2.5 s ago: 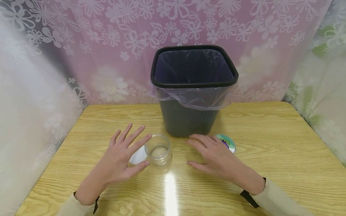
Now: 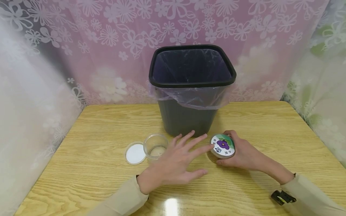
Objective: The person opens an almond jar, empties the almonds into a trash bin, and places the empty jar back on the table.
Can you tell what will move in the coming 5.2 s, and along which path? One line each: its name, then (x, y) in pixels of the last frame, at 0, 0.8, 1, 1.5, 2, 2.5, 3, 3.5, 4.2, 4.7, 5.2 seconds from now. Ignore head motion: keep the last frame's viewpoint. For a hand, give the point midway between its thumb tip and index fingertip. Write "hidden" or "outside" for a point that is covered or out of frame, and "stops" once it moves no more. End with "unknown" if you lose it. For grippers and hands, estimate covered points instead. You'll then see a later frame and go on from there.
clear jar of almonds: (221, 153) (227, 150) (227, 150) (223, 153) (222, 157) (219, 159) (217, 158) stops
jar lid with purple and green label: (223, 145) (221, 144) (217, 144) (210, 150) (206, 154) (205, 157) (202, 155) stops
left hand: (214, 158) (212, 152) (211, 151) (213, 154) (212, 159) (211, 159) (208, 158) (209, 156) (210, 153) stops
right hand: (223, 147) (226, 147) (227, 147) (221, 151) (221, 156) (219, 158) (220, 159) (219, 159) (217, 159) stops

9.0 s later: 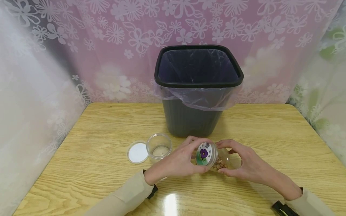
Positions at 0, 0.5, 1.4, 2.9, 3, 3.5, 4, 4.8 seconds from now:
left hand: (214, 155) (214, 152) (213, 156) (213, 147) (212, 147) (214, 152) (213, 154) (214, 151)

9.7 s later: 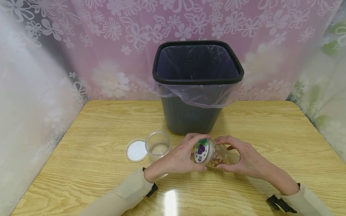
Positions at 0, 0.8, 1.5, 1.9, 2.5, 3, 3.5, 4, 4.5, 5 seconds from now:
left hand: (212, 152) (212, 151) (212, 149) (212, 146) (212, 147) (210, 151) (210, 150) (211, 148) (211, 146) (210, 144)

